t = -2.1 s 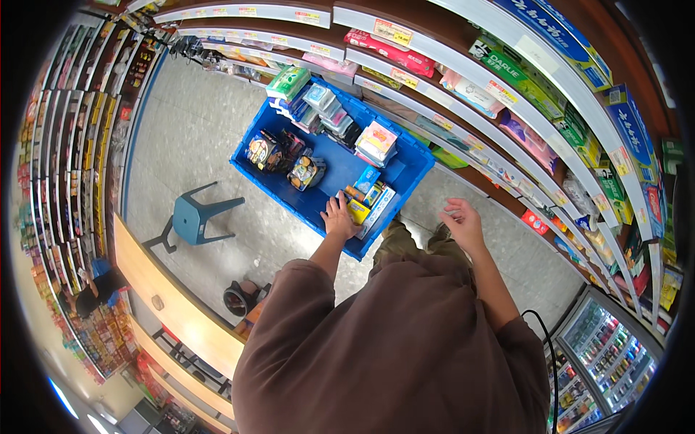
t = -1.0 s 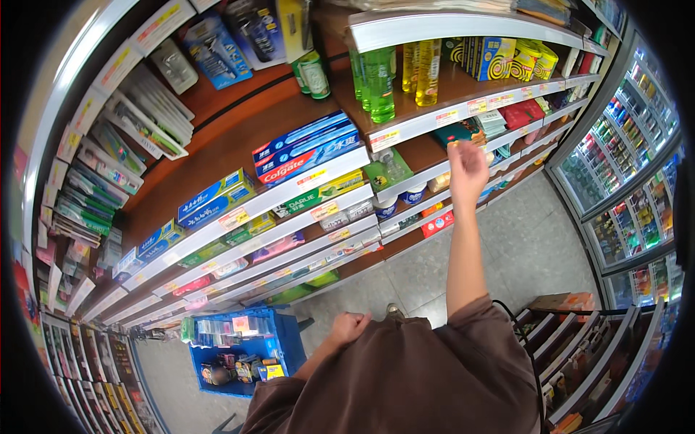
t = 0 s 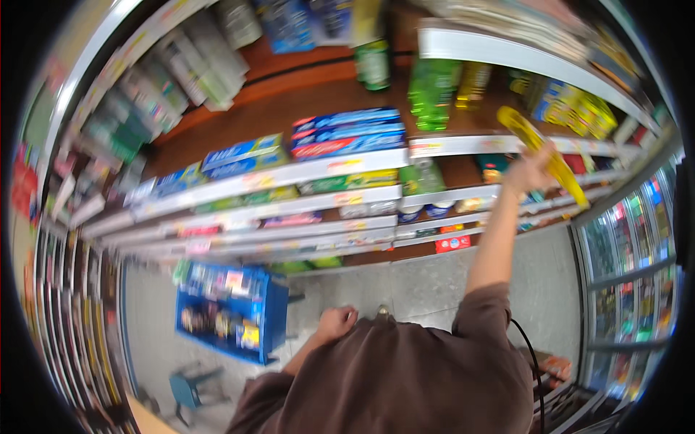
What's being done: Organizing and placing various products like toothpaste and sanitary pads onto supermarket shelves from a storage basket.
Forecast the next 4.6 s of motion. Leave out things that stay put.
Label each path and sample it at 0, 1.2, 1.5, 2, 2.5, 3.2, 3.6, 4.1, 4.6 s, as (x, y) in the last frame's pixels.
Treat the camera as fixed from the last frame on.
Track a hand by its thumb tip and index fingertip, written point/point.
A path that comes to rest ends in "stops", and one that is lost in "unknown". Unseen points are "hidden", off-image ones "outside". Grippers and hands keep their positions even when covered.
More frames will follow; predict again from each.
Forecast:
yellow liquid bottle: (543, 154) (229, 324) (243, 329) hidden hidden hidden hidden hidden (197, 327)
yellow liquid bottle: (472, 86) (472, 86) (472, 86) (472, 86) (472, 86) (479, 90) (523, 105) (324, 289) (228, 321)
left hand: (358, 313)/(355, 314) (232, 322)/(228, 321) (242, 327)/(242, 326) (240, 332)/(241, 332) (270, 310)/(271, 307) (342, 310)/(343, 304) (348, 315)/(349, 308) (317, 316)/(310, 291) (238, 330)/(231, 323)
right hand: (549, 142)/(549, 142) (271, 315)/(268, 303) (281, 315)/(280, 305) (291, 313)/(290, 301) (398, 228)/(400, 228) (473, 64)/(492, 67) (529, 97)/(529, 106) (332, 283)/(341, 266) (254, 324)/(246, 307)

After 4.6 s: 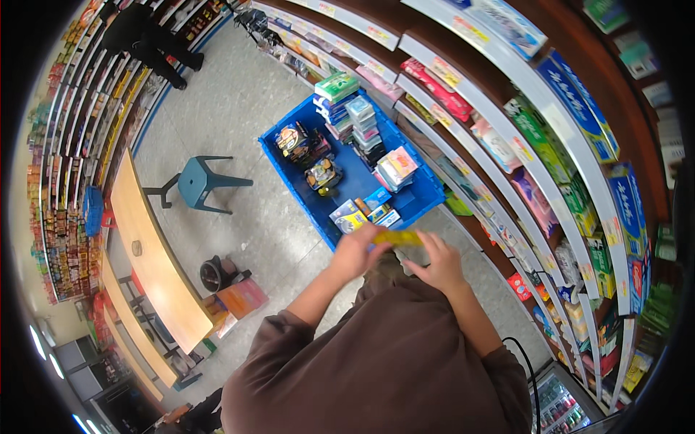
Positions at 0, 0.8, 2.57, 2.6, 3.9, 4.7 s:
yellow liquid bottle: (395, 238) (328, 200) hidden hidden hidden hidden
green liquid bottle: hidden hidden (652, 330) (650, 333) (347, 180) (333, 189)
left hand: (387, 246)/(384, 231) (329, 199)/(328, 199) (488, 294)/(487, 292) (488, 295)/(486, 292) (353, 189)/(346, 177) (333, 188)/(331, 186)
right hand: (413, 258)/(423, 235) (434, 262)/(439, 252) (655, 319)/(649, 320) (654, 322)/(647, 322) (425, 262)/(433, 248) (432, 277)/(442, 269)

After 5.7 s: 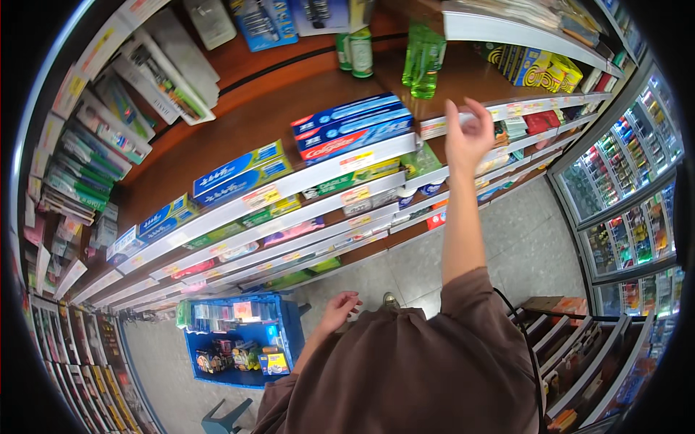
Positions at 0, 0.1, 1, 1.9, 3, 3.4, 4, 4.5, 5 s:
green liquid bottle: (428, 65) (428, 65) (493, 155) (232, 354) (263, 355) hidden hidden hidden hidden
green liquid bottle: (412, 59) (412, 59) (412, 59) (412, 59) (412, 59) (412, 59) (420, 57) (461, 67) (387, 239)
left hand: (353, 298)/(356, 294) (357, 300)/(352, 292) (357, 309)/(348, 299) (235, 360)/(228, 359) (266, 356)/(263, 357) (254, 345)/(252, 345) (362, 306)/(360, 303) (372, 304)/(369, 301) (362, 312)/(346, 290)
right hand: (447, 106)/(464, 103) (432, 84)/(458, 77) (469, 151)/(489, 141) (281, 345)/(271, 334) (313, 333)/(308, 325) (339, 275)/(339, 267) (418, 46)/(443, 42) (465, 51)/(472, 58) (382, 246)/(383, 230)

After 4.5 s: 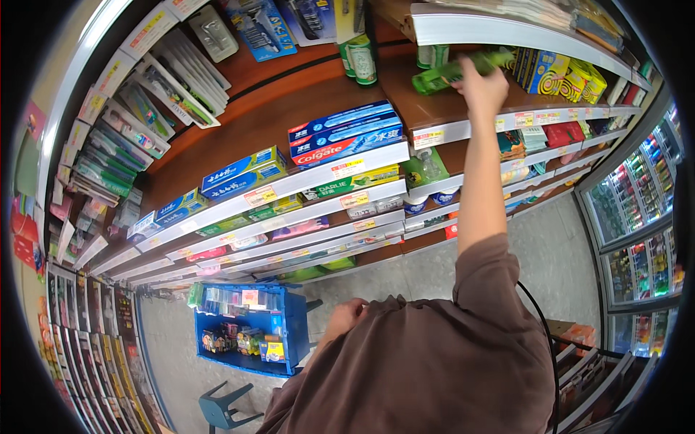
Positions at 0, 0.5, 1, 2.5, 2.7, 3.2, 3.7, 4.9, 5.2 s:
green liquid bottle: (460, 72) (372, 245) (252, 338) hidden hidden hidden hidden (260, 335) (260, 335)
left hand: (368, 307)/(366, 303) (348, 313)/(335, 290) (252, 344)/(244, 341) (262, 329)/(259, 330) (301, 337)/(299, 339) (340, 376)/(336, 367) (314, 407)/(314, 410) (261, 428)/(265, 428) outside
right hand: (463, 55)/(473, 62) (366, 252)/(365, 237) (274, 342)/(261, 327) (306, 330)/(304, 317) (329, 334)/(327, 318) (406, 350)/(412, 343) (413, 361)/(420, 355) (284, 376)/(293, 373) (223, 375)/(229, 374)

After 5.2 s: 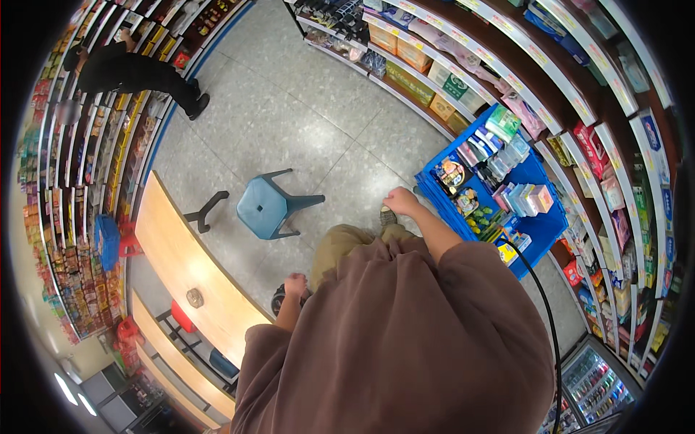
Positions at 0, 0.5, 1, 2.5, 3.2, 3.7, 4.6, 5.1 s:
green sanitary pad pack: (503, 123) (503, 123) (503, 123) (503, 123) (503, 123) (503, 123) (497, 110) (560, 53)
left hand: (305, 273)/(308, 276) (290, 202)/(291, 206) (301, 105)/(300, 105) (400, 87)/(404, 86) (393, 84)/(397, 84) (381, 84)/(385, 82) (472, 81)/(490, 75) (558, 44)/(555, 39)
right hand: (387, 201)/(393, 204) (402, 193)/(408, 197) (432, 176)/(429, 183) (436, 172)/(451, 185) (449, 171)/(464, 187) (475, 168)/(476, 180) (493, 117)/(508, 126) (524, 136)/(516, 133)

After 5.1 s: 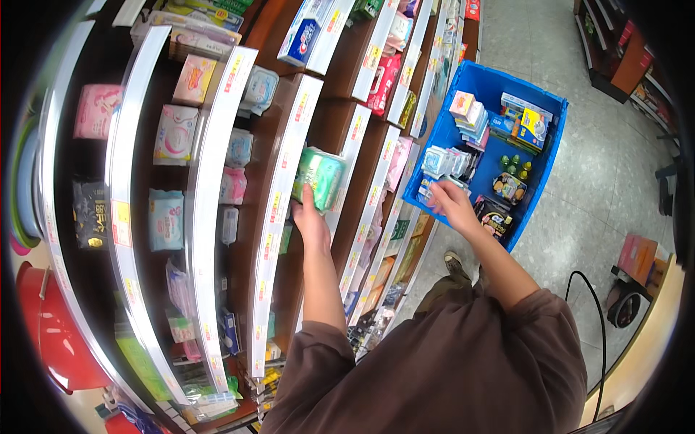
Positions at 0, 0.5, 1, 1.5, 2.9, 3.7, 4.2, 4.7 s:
green sanitary pad pack: (318, 179) (326, 128) (331, 125) stops
dark blue sanitary pad pack: (430, 195) (430, 195) (439, 193) (394, 237) (312, 165) stops
small pale blue liner pack: (435, 162) (435, 162) (435, 162) (435, 162) (427, 167) (348, 163) (272, 98) (281, 95)
left hand: (309, 186)/(304, 182) (335, 139)/(308, 132) (334, 189)/(313, 172) (392, 247)/(385, 230) (389, 258)/(378, 243) (354, 184)/(320, 155) (277, 108)/(249, 104) (285, 106)/(255, 106)
right hand: (433, 188)/(432, 192) (462, 205)/(469, 204) (441, 202)/(460, 194) (413, 235)/(413, 216) (429, 181)/(438, 150) (404, 180)/(411, 126) (458, 166)/(462, 159) (444, 176)/(454, 156)

